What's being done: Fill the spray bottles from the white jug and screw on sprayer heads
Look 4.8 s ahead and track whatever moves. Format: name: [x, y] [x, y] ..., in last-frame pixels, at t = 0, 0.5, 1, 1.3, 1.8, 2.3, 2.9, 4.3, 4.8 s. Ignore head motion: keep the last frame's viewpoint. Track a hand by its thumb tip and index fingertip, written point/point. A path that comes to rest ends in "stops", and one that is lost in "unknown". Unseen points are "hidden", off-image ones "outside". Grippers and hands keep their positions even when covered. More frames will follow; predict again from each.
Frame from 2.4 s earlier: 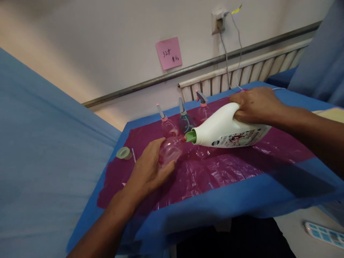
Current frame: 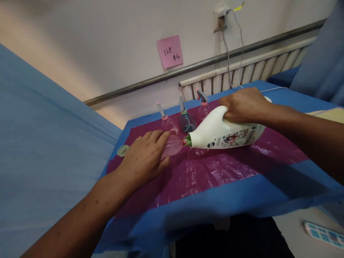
clear pink spray bottle: [171, 145] [172, 145] [173, 144] [174, 144] [174, 144] [174, 143] [175, 142] [178, 139] [181, 135]
left hand: [166, 155]/[170, 136] [167, 155]/[171, 136] [167, 154]/[171, 135] [167, 153]/[170, 135] [166, 153]/[171, 135] [165, 152]/[170, 134] [164, 150]/[171, 136] [163, 145]/[173, 133] [166, 134]/[180, 127]

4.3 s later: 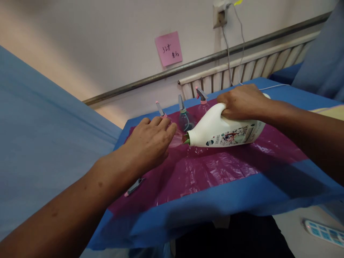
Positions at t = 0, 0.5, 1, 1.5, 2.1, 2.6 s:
white detergent jug with green spout: [226, 129] [229, 127] [230, 126] [230, 125] [230, 125] [234, 125]
left hand: [161, 144]/[171, 132] [164, 133]/[178, 126] [174, 128]/[183, 127] [174, 128]/[183, 127] [167, 128]/[180, 123] [169, 146]/[170, 122]
right hand: [222, 112]/[222, 110] [223, 109]/[226, 107] [223, 108]/[225, 107] [224, 108]/[225, 106] [225, 108]/[226, 106] [233, 106]/[235, 105]

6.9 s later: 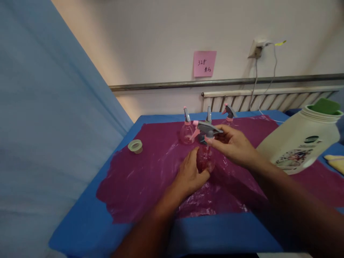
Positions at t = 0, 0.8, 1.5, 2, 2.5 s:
gray and pink sprayer head with tube: [207, 130] [208, 138] [210, 138] [213, 137] [213, 134]
left hand: [210, 168]/[201, 148] [208, 168]/[199, 145] [209, 168]/[202, 140] [211, 169]/[197, 140] [199, 164]/[193, 141]
right hand: [206, 139]/[207, 132] [205, 149]/[206, 146] [206, 148]/[209, 144] [210, 152]/[210, 134] [211, 149]/[209, 138]

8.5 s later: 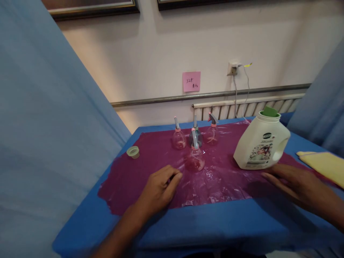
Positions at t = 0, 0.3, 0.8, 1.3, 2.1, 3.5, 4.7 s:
clear pink spray bottle: [195, 161] [195, 161] [195, 161] [195, 161] [199, 157] [200, 158] [202, 158]
gray and pink sprayer head with tube: [195, 140] [195, 140] [195, 140] [195, 140] [199, 141] [197, 144] [140, 186]
left hand: [181, 174]/[180, 182] [193, 147]/[187, 163] [185, 147]/[188, 170] [182, 148]/[187, 168] [204, 162]/[197, 149] [206, 164]/[200, 147] [209, 169]/[199, 149]
right hand: [253, 176]/[256, 178] [205, 146]/[215, 157] [209, 143]/[213, 165] [210, 145]/[215, 163] [195, 149]/[200, 138] [198, 148]/[199, 143] [150, 179]/[143, 180]

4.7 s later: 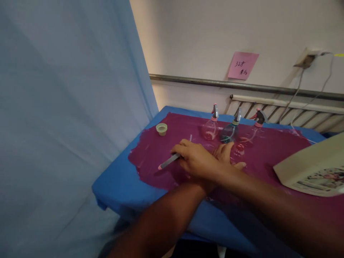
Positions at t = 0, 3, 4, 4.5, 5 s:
white detergent jug with green spout: [318, 167] [318, 167] [314, 160] [312, 157] [306, 159]
clear pink spray bottle: [238, 153] [231, 153] [231, 149] stops
gray and pink sprayer head with tube: [171, 161] [162, 151] stops
left hand: [243, 167]/[234, 143] [231, 161]/[224, 144] [231, 158]/[227, 140] [231, 156]/[224, 138] [231, 157]/[229, 138]
right hand: [180, 157]/[172, 155] [343, 168]/outside unknown

